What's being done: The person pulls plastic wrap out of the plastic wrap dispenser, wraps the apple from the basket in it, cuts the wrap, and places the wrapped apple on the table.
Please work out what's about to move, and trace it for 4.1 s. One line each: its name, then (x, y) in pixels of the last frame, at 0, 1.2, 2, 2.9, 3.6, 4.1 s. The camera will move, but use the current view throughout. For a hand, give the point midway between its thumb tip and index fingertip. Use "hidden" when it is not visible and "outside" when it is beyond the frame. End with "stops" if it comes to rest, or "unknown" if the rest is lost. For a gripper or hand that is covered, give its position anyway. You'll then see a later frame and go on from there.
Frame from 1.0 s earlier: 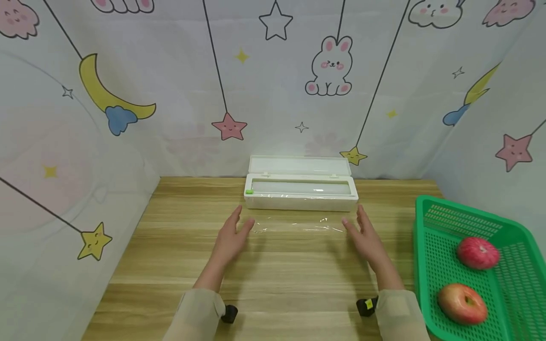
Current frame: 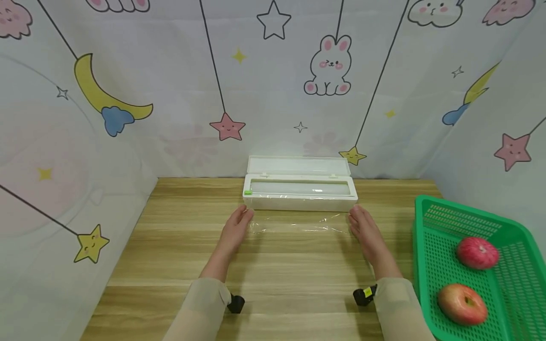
clear plastic wrap sheet: (299, 219) (301, 214) (303, 200) (302, 185) (303, 180) (304, 177)
left hand: (245, 207) (251, 207) (251, 192) (249, 174) (245, 169) (244, 163)
right hand: (350, 205) (347, 205) (345, 191) (348, 173) (352, 167) (356, 161)

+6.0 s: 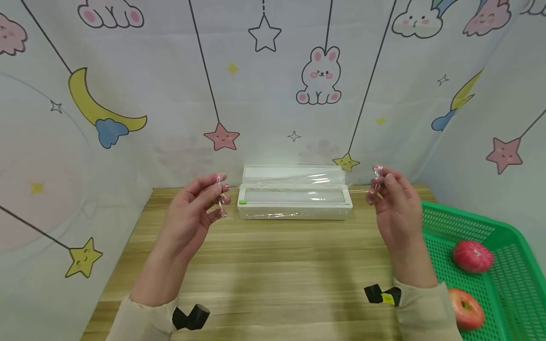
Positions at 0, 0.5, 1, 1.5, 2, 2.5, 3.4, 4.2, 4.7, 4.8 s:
clear plastic wrap sheet: (299, 189) (298, 189) (297, 198) (299, 248) (297, 275) (297, 278) (296, 280) stops
left hand: (221, 181) (218, 176) (214, 189) (217, 249) (228, 289) (232, 311) (231, 324) (221, 318) (227, 303) (229, 299)
right hand: (375, 172) (380, 169) (383, 185) (380, 242) (367, 280) (360, 305) (360, 314) (356, 304) (349, 306) (350, 305)

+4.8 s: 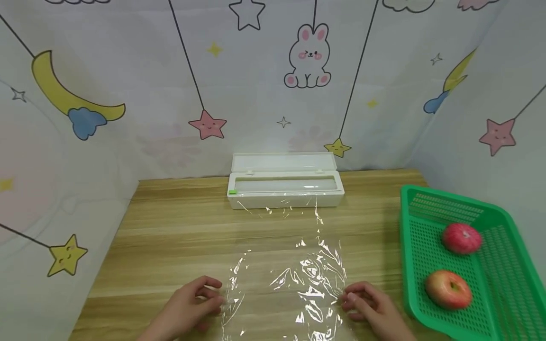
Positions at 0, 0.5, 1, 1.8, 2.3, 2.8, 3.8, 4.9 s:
red-yellow apple: (449, 290) (449, 290) (449, 290) (449, 290) (449, 290) (448, 290) (449, 278) (396, 241)
left hand: (220, 291) (229, 275) (241, 257) (247, 251) (252, 253) (252, 255) (247, 257) (245, 254)
right hand: (341, 292) (348, 282) (360, 262) (417, 250) (427, 273) (431, 278) (436, 271) (387, 236)

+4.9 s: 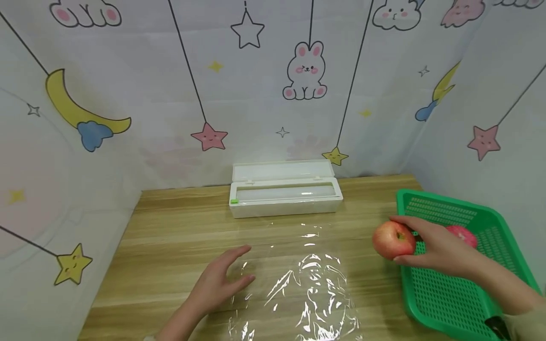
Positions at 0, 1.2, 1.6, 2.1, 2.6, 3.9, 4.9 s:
red-yellow apple: (394, 241) (324, 239) (308, 240) (293, 243) (286, 249) (285, 259) (288, 267)
left hand: (249, 259) (266, 253) (272, 251) (274, 245) (278, 247) (275, 257) (278, 265)
right hand: (385, 238) (318, 237) (304, 236) (289, 239) (283, 245) (284, 255) (286, 263)

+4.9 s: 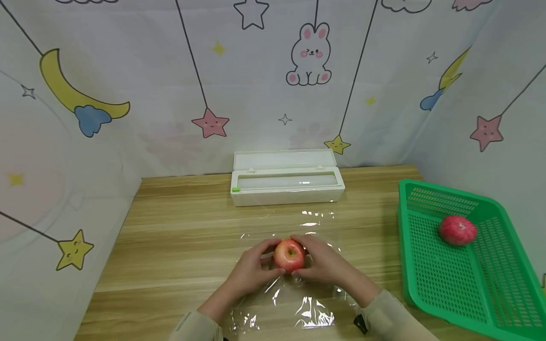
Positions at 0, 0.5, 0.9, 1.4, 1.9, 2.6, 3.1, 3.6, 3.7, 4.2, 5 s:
left hand: (279, 254) (279, 256) (278, 256) (279, 255) (270, 256) (246, 306) (243, 321) (239, 331) (238, 329) (238, 324) (237, 307)
right hand: (288, 252) (286, 254) (285, 254) (288, 252) (294, 254) (321, 290) (334, 320) (339, 326) (340, 326) (340, 319) (344, 310)

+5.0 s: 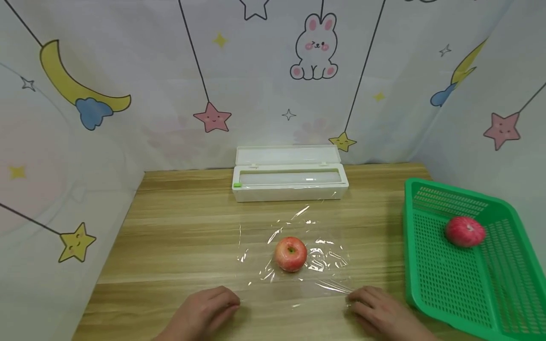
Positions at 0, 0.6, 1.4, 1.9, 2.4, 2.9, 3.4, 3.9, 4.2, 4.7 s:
clear plastic wrap sheet: (293, 254) (292, 249) (291, 244) (290, 243) (290, 242) (290, 238) stops
left hand: (236, 304) (235, 290) (235, 262) (236, 259) (237, 255) (237, 240) (235, 243) (235, 233) (276, 241) (287, 242)
right hand: (344, 310) (339, 294) (336, 271) (325, 290) (328, 270) (327, 249) (324, 246) stops

